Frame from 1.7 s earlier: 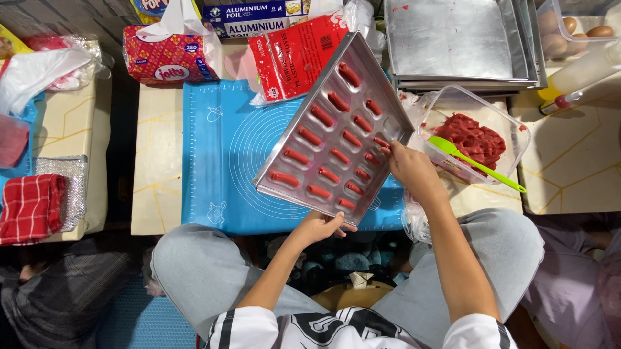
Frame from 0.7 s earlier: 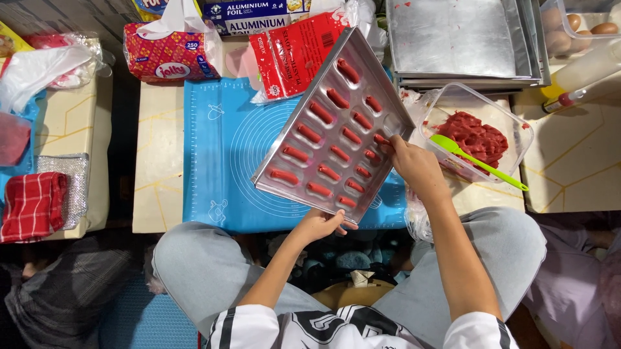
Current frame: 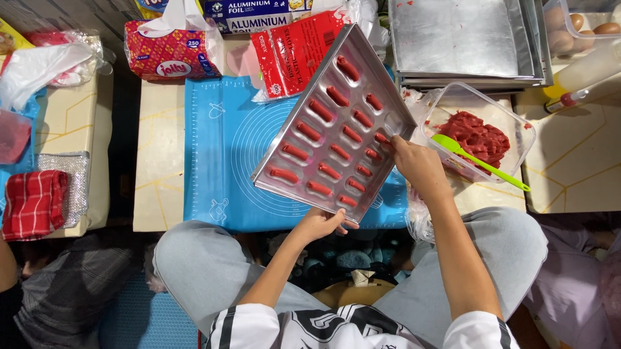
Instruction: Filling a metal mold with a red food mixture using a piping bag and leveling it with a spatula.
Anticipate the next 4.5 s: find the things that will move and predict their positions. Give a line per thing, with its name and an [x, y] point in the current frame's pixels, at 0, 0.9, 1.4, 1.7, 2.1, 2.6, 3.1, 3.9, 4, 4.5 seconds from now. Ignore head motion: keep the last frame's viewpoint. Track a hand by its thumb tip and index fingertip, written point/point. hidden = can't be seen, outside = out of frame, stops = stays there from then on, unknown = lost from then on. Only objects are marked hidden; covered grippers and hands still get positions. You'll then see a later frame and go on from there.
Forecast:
metal mold tray with oblong cavities: [335, 129] [334, 129] [330, 128] [330, 128] [312, 128] [290, 143] stops
clear piping bag of red mixture: [412, 184] [414, 189] [414, 190] [415, 190] [416, 184] [413, 179] [405, 180] [348, 207] stops
left hand: [346, 212]/[352, 196] [340, 211]/[346, 195] [341, 211]/[347, 194] [341, 212]/[347, 197] [337, 201]/[341, 194] [319, 188]/[320, 189] [318, 190]/[329, 202] [338, 202]/[360, 224] stops
right hand: [398, 153]/[393, 141] [392, 155]/[395, 143] [390, 149]/[390, 144] [393, 150]/[390, 145] [395, 151]/[396, 140] [403, 166]/[405, 155] [408, 169]/[405, 169] [354, 175]/[333, 184] [352, 176]/[338, 189] [357, 173]/[331, 179]

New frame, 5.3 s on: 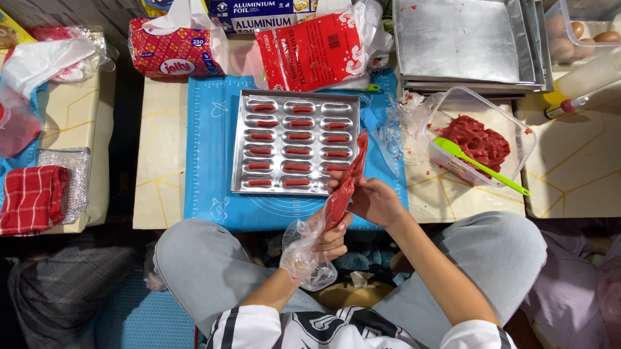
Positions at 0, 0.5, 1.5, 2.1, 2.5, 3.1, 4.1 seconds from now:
clear piping bag of red mixture: [337, 206] [342, 211] [346, 211] [340, 213] [346, 215] [346, 213] [353, 206]
left hand: [330, 204]/[339, 224] [315, 231]/[346, 229] [322, 221]/[350, 224] [309, 221]/[340, 232] [332, 207]/[341, 230] [338, 214]/[334, 229] [354, 208]/[341, 229]
right hand: [362, 178]/[335, 172] [356, 184]/[355, 188] [354, 183]/[360, 189] [359, 183]/[351, 186] [356, 187]/[354, 193] [357, 181]/[357, 194] [355, 173]/[352, 178]

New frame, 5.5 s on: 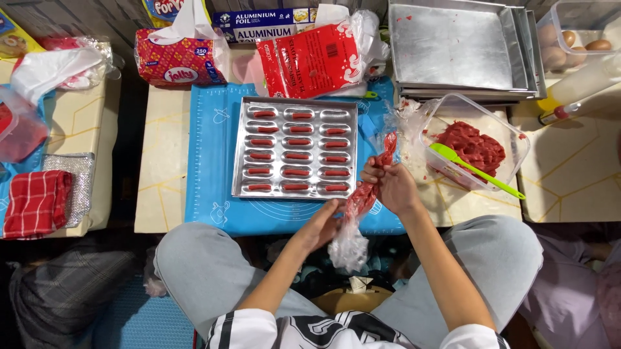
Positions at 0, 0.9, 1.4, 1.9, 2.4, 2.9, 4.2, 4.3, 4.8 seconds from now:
metal mold tray with oblong cavities: [296, 148] [290, 164] [293, 177] [299, 179] [271, 124] [291, 94] [321, 108] stops
clear piping bag of red mixture: [362, 199] [370, 199] [379, 231] [413, 241] [432, 181] [407, 145] [418, 149] stops
left hand: [334, 200]/[348, 202] [291, 221]/[293, 211] [297, 219]/[290, 214] [305, 215]/[302, 220] [303, 197]/[307, 191] [309, 176]/[312, 168] [327, 194]/[333, 180] stops
right hand: [388, 167]/[373, 160] [389, 166]/[387, 168] [386, 183]/[384, 208] [395, 203]/[390, 208] [431, 141]/[424, 164] [391, 123]/[404, 127] [395, 111]/[400, 110] [394, 111]/[399, 108] [396, 115]/[399, 105]

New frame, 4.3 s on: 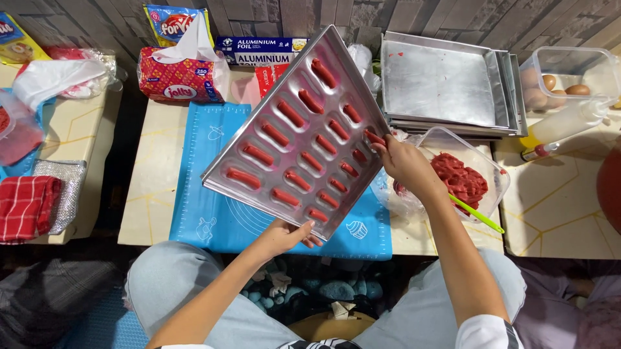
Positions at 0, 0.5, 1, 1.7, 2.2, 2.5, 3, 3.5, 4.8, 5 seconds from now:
metal mold tray with oblong cavities: [306, 141] [302, 139] [301, 138] [300, 137] [300, 137] [300, 137] [301, 139] [297, 137] [272, 123] [281, 128]
clear piping bag of red mixture: [400, 184] [397, 184] [396, 184] [397, 185] [396, 186] [395, 186] [395, 189] [398, 190] [381, 202] [381, 202]
left hand: [310, 226]/[316, 211] [309, 224]/[316, 210] [308, 224]/[315, 210] [307, 224]/[314, 211] [308, 224]/[316, 209] [308, 223]/[315, 209] [307, 224]/[315, 210] [304, 220]/[312, 205] [287, 205]/[292, 198] [291, 209]/[297, 204]
right hand: [377, 147]/[383, 144] [379, 150]/[382, 140] [380, 152]/[382, 142] [379, 152]/[380, 143] [379, 154]/[380, 143] [378, 156]/[379, 145] [372, 155]/[380, 154] [374, 157]/[386, 161] [364, 181]/[361, 165] [362, 184]/[366, 168]

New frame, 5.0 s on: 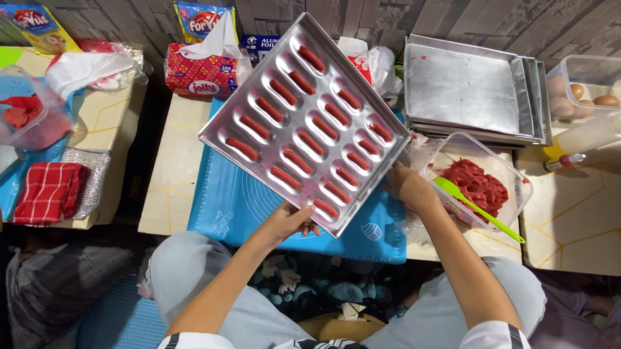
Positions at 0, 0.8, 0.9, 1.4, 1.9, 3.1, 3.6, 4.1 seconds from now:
metal mold tray with oblong cavities: [307, 126] [327, 151] [328, 157] [348, 199] [351, 210] [347, 214] [346, 214] [324, 204]
blue spatula with clear handle: hidden hidden [433, 164] [413, 204] [419, 201] [417, 187] [419, 182] [418, 205]
left hand: [312, 208]/[317, 203] [294, 200]/[301, 196] [284, 211]/[298, 192] [287, 227]/[294, 208] [281, 243]/[288, 220] [280, 242]/[289, 219] [279, 241]/[287, 221] [276, 228]/[285, 221]
right hand: [382, 187]/[386, 171] [432, 189]/[418, 165] [443, 173]/[444, 164] [438, 221]/[436, 211] [443, 216]/[443, 206] [441, 198]/[437, 190] [441, 194]/[439, 184] [445, 223]/[435, 205]

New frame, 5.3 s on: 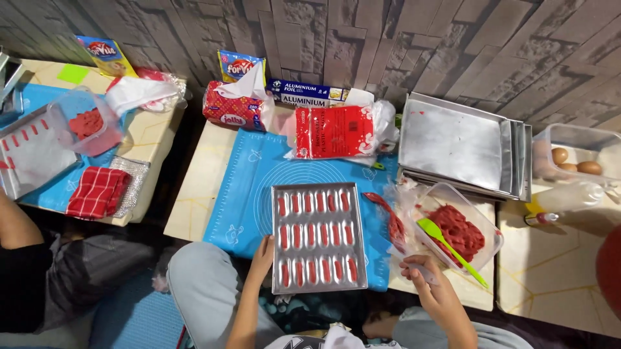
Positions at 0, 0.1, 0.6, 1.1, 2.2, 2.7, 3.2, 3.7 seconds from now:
metal mold tray with oblong cavities: [317, 238] [315, 232] [309, 224] [309, 230] [299, 230] stops
blue spatula with clear handle: [412, 266] [415, 271] [425, 292] [456, 346] [298, 223] [278, 198] [275, 194] [261, 192]
left hand: [272, 238]/[278, 239] [269, 234]/[275, 234] [264, 230]/[269, 227] [267, 254]/[264, 238] [247, 203]/[246, 192] [252, 196]/[258, 188] stops
right hand: [412, 270]/[406, 263] [411, 274]/[406, 264] [442, 313]/[436, 299] outside [303, 230]/[302, 220] [281, 202]/[281, 196] [279, 201]/[279, 193] [264, 197]/[264, 190]

